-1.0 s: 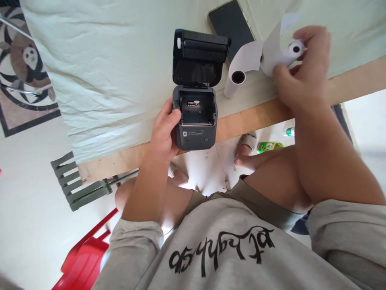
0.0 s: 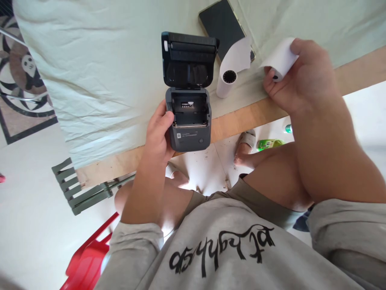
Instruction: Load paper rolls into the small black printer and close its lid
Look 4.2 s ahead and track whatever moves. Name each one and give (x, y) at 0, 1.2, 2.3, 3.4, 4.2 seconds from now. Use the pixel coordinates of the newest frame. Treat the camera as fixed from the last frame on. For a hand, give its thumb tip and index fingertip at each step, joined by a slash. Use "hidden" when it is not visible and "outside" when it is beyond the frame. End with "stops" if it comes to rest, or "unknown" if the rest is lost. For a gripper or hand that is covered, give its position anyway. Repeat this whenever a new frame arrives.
small black printer: (189, 111) (189, 112) (189, 114) (189, 122) (189, 120)
thick paper roll with narrow core: (282, 60) hidden (191, 120) (191, 140) (191, 137)
left hand: (172, 108)/(182, 99) (172, 107)/(184, 100) (188, 126)/(179, 100) (185, 123)/(178, 101) (161, 105)/(177, 98)

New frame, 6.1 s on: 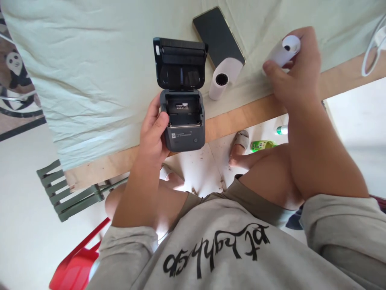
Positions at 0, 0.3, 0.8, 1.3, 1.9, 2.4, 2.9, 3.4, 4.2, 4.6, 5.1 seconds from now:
small black printer: (183, 113) (183, 114) (183, 113) (183, 112) (184, 113) (184, 113) (183, 114) (183, 115) (183, 115) (184, 115) (186, 120)
thin paper roll with wide black core: (218, 86) (218, 86) (219, 78) (217, 91) (226, 81) (228, 86) (185, 102) (180, 108) (179, 112) (184, 120) (188, 136)
thick paper roll with narrow core: (281, 54) (270, 61) stops
left hand: (167, 110)/(169, 92) (165, 110)/(168, 93) (165, 110)/(168, 94) (165, 108)/(171, 94) (165, 109)/(170, 95) (167, 107)/(170, 94) (167, 109)/(171, 95) (168, 110)/(171, 96) (166, 109)/(170, 95) (185, 128)/(170, 93) (186, 133)/(169, 93)
right hand: (260, 72)/(264, 57) (273, 63)/(294, 20) (213, 91)/(211, 59) (216, 100)/(215, 72) (227, 80)/(228, 58) (220, 102)/(216, 59) (193, 109)/(177, 90) (189, 113)/(182, 110) (193, 104)/(184, 107) (191, 141)/(194, 143) (218, 73)/(211, 71)

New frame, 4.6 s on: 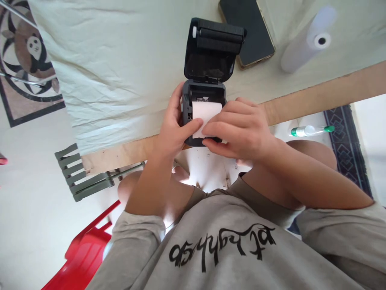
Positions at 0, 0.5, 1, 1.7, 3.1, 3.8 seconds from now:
thin paper roll with wide black core: (206, 111) (207, 129) (204, 131) (197, 128) (204, 110) (254, 70)
left hand: (205, 120)/(192, 81) (207, 125)/(190, 82) (192, 109)/(189, 86) (168, 94)/(186, 92) (186, 101)/(197, 102) (178, 96)/(193, 99)
right hand: (211, 134)/(213, 137) (250, 61)/(240, 58) (206, 116)/(204, 80) (207, 123)/(200, 82) (212, 112)/(207, 101) (258, 79)/(252, 53)

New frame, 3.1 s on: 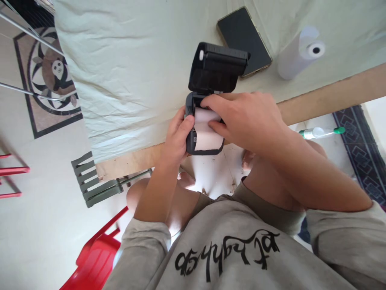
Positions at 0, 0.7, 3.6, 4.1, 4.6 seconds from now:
thin paper roll with wide black core: (207, 119) (251, 83) (243, 88) stops
thick paper roll with narrow core: (301, 59) (301, 59) (273, 82) (208, 109) (205, 119)
left hand: (190, 112)/(200, 112) (183, 109)/(197, 110) unknown
right hand: (214, 120)/(210, 110) (255, 91)/(248, 69) (258, 100)/(254, 71) (214, 112)/(211, 111) (207, 143)/(212, 138)

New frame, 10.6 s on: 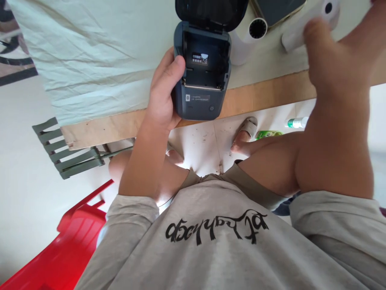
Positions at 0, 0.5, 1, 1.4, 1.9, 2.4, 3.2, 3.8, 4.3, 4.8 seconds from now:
small black printer: (201, 64) (200, 63) (201, 63) (202, 63) (202, 64) (200, 68) (204, 67) (205, 71) stops
thin paper roll with wide black core: (248, 40) (244, 36) (249, 49) (260, 35) (275, 34) (215, 46) (207, 77) (207, 100) stops
left hand: (182, 51)/(193, 55) (183, 48)/(195, 53) (181, 51)/(193, 55) (182, 48)/(194, 55) (182, 49)/(194, 56) (182, 51)/(197, 57) (195, 103)/(182, 30) (195, 89)/(186, 29) (189, 68)/(190, 45) (167, 49)/(196, 51)

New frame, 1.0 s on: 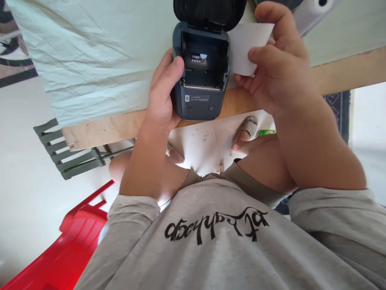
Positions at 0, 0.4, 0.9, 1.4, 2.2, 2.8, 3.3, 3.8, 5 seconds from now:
small black printer: (201, 64) (202, 64) (202, 65) (200, 69) (204, 68) (205, 72) (202, 74) (203, 73) (205, 72)
thin paper roll with wide black core: (249, 50) (260, 36) (274, 36) (215, 47) (207, 78) (207, 101) (204, 103) (206, 102) (209, 76)
left hand: (181, 53)/(193, 57) (182, 49)/(194, 56) (182, 50)/(194, 58) (183, 53)/(197, 58) (195, 104)/(182, 32) (195, 90)/(186, 30) (189, 70)/(190, 46) (168, 50)/(196, 52) (178, 46)/(202, 53)
right hand: (245, 63)/(255, 20) (264, 31)/(260, 29) (275, 25)/(275, 2) (221, 69)/(210, 35) (270, 20)/outside (212, 83)/(211, 30) (211, 82)/(209, 26) (216, 83)/(210, 26) (214, 83)/(204, 62)

